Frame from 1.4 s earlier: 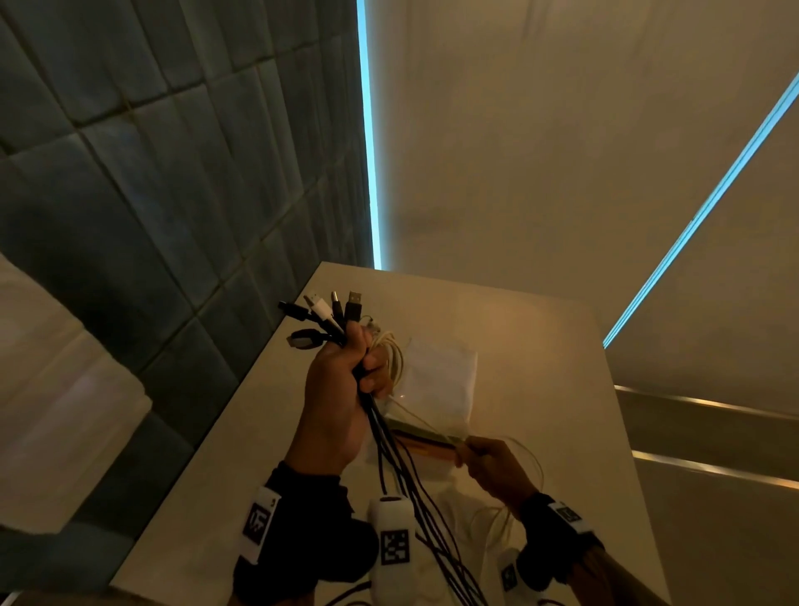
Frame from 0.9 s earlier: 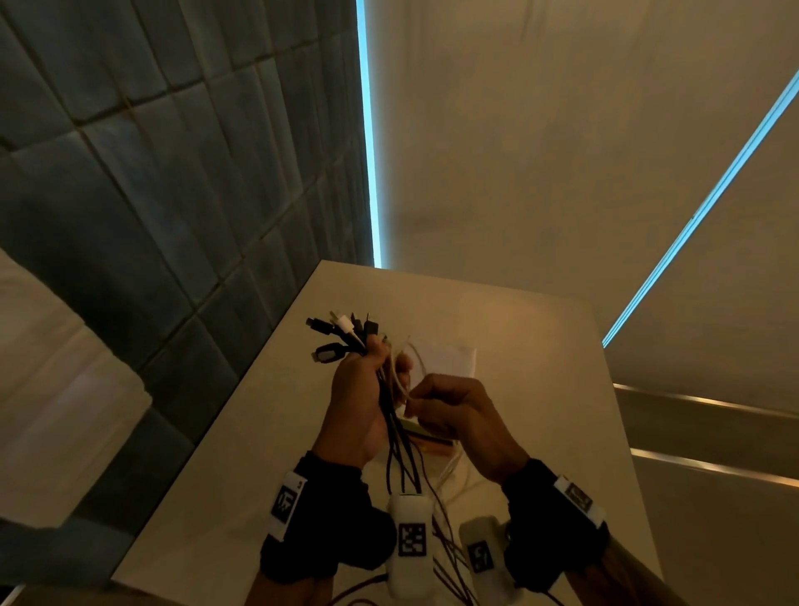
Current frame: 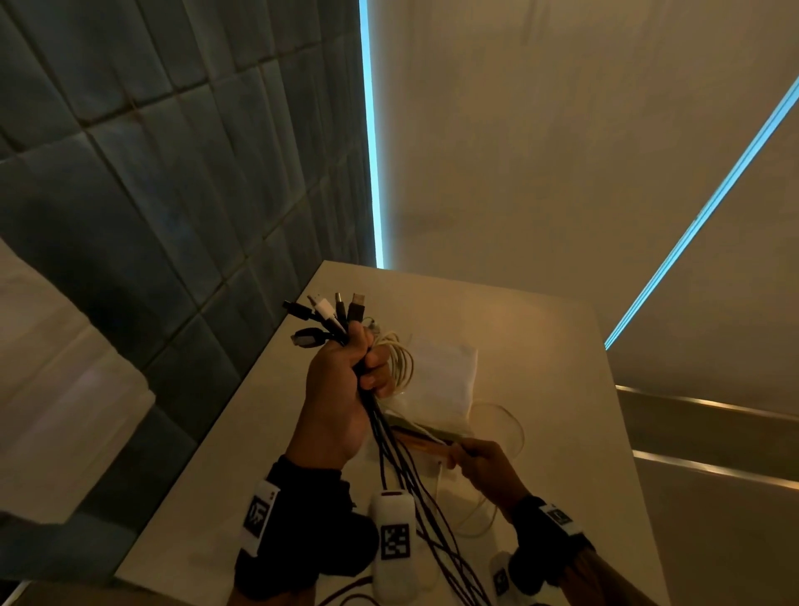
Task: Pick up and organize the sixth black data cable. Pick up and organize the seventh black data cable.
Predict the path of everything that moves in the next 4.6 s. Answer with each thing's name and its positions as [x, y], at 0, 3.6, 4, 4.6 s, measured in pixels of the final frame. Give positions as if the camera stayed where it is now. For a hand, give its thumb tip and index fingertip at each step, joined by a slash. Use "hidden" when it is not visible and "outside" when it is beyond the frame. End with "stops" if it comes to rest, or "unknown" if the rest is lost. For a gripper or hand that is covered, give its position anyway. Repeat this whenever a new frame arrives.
bundle of black and white data cables: [362, 381] [423, 391] [398, 390] [423, 386]
left hand: [359, 323]/[368, 346] [422, 336]/[429, 365] [396, 330]/[420, 339] [415, 313]/[423, 344]
right hand: [452, 444]/[454, 468] [460, 433]/[462, 438] [714, 443]/[704, 451] [577, 471]/[559, 470]

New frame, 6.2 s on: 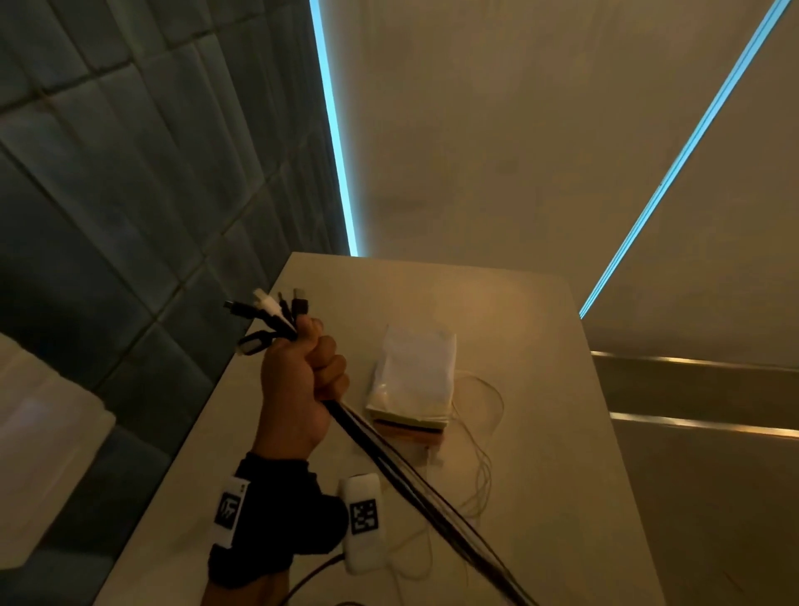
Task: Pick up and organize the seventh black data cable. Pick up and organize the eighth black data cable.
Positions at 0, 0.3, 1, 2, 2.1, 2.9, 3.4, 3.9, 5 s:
bundle of black and white data cables: [322, 390] [323, 400] [325, 403] [376, 402] [385, 400] [354, 395] [374, 372] [364, 379] [371, 388]
thin white data cable: [481, 456] [481, 456] [479, 441] [406, 413] [403, 413] [417, 430] [420, 408] [440, 424] [440, 419]
left hand: [308, 317]/[309, 338] [321, 331]/[322, 353] [323, 340]/[327, 361] [382, 331]/[381, 370] [387, 328]/[396, 368] [341, 317]/[353, 353] [360, 301]/[378, 328] [350, 301]/[364, 335] [355, 307]/[370, 342]
right hand: [684, 563]/[699, 584] [473, 459]/[485, 485] [431, 477]/[442, 469] [413, 404]/[412, 418] [406, 403]/[407, 422] [446, 425]/[445, 440] [425, 403]/[418, 409] [459, 431]/[459, 452] [462, 416]/[457, 431]

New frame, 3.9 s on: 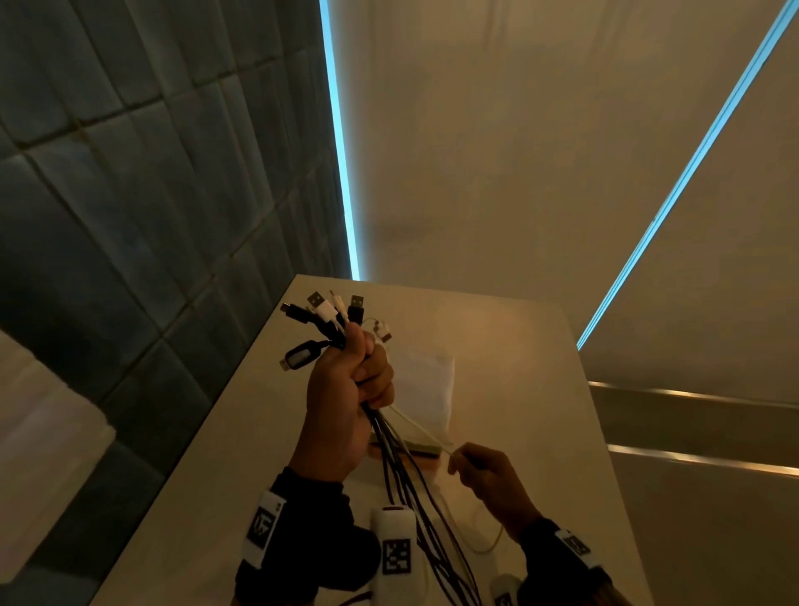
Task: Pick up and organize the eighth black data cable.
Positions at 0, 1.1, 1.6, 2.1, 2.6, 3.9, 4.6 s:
bundle of black and white data cables: [365, 397] [372, 406] [348, 403] [401, 403] [380, 396] [374, 386] [374, 393]
thin white data cable: [437, 442] [436, 434] [428, 456] [428, 389] [443, 430] [426, 415] [405, 371]
left hand: [354, 322]/[367, 355] [359, 328]/[372, 361] [333, 328]/[343, 361] [395, 341]/[419, 362] [362, 320]/[373, 355] [356, 313]/[370, 343] [364, 322]/[377, 351]
right hand: [456, 455]/[455, 477] [459, 439]/[453, 454] [476, 491]/[476, 520] [443, 406]/[441, 418] [480, 459]/[475, 476] [462, 471]/[460, 490] [514, 444]/[510, 455]

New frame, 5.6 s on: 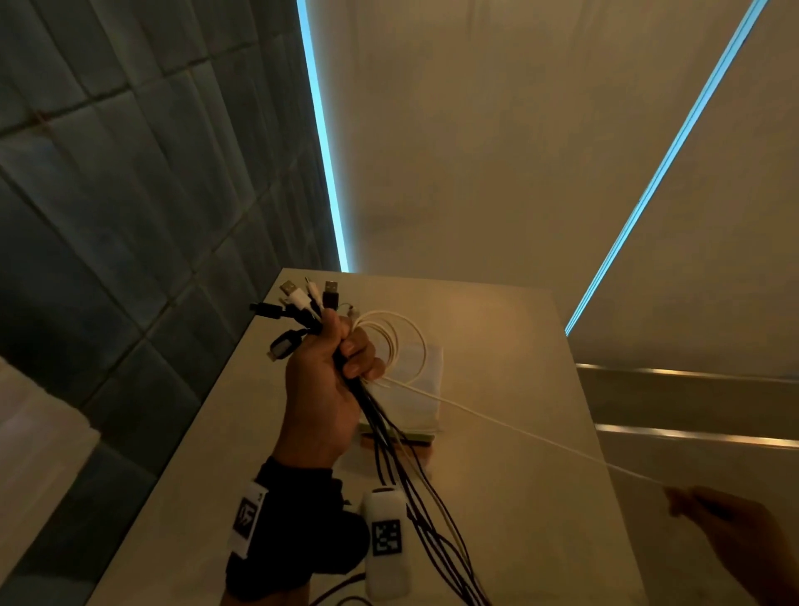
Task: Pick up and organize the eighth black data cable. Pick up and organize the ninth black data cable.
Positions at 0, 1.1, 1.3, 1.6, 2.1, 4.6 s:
bundle of black and white data cables: [352, 382] [358, 386] [360, 386] [408, 394] [359, 392] [459, 383]
thin white data cable: [412, 381] [401, 384] [399, 385] [445, 396] [483, 389] hidden

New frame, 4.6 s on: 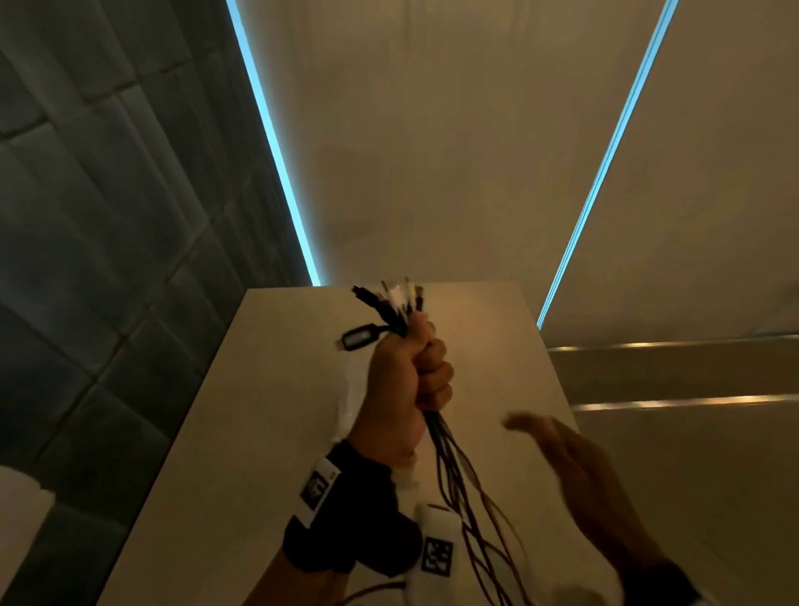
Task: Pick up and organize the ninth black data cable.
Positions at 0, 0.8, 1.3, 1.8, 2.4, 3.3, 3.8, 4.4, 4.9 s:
bundle of black and white data cables: [422, 394] [357, 367] [442, 423] [483, 411] [410, 373] [390, 368] [406, 376] [346, 377] [432, 399]
left hand: [422, 315]/[416, 346] [337, 293]/[344, 308] [449, 367]/[466, 400] [517, 448]/[511, 453] [424, 368]/[428, 378] [402, 335]/[408, 346] [412, 322]/[415, 355] [359, 323]/[364, 347] [477, 403]/[478, 394]
right hand: [569, 387]/[510, 396] [492, 529]/[499, 570] [583, 314]/[561, 353] [535, 289]/[527, 330] [527, 338]/[500, 385] [420, 407]/[415, 391] [448, 422]/[432, 450] [464, 464]/[486, 509] [471, 350]/[482, 366]

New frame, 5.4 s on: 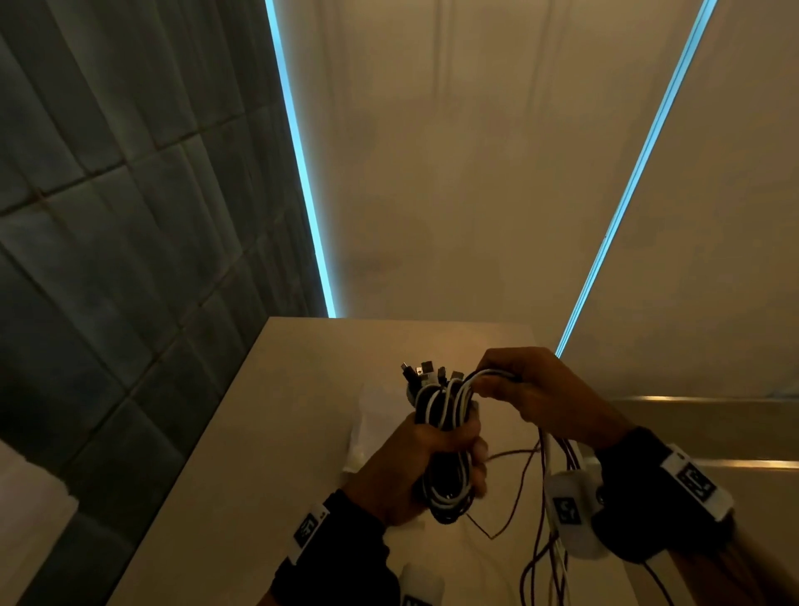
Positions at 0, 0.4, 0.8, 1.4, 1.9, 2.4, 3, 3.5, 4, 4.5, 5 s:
bundle of black and white data cables: [446, 431] [384, 401] [411, 397] [376, 383] [408, 367] [359, 383] [434, 420] [432, 418] [389, 413] [427, 410] [396, 393]
left hand: [479, 427]/[484, 425] [405, 357]/[387, 396] [430, 349]/[428, 387] [373, 319]/[378, 351] [422, 319]/[424, 347] [382, 334]/[377, 350] [473, 433]/[481, 418] [468, 418]/[479, 400] [419, 374]/[408, 399] [449, 367]/[458, 395] [405, 352]/[413, 381]
right hand: [471, 380]/[479, 393] [523, 407]/[495, 431] [439, 403]/[423, 387] [438, 460]/[445, 457] [449, 440]/[420, 451] [446, 480]/[473, 519] [463, 374]/[481, 389] [454, 366]/[469, 378] [491, 407]/[467, 407] [446, 412]/[435, 390] [417, 419]/[433, 414]

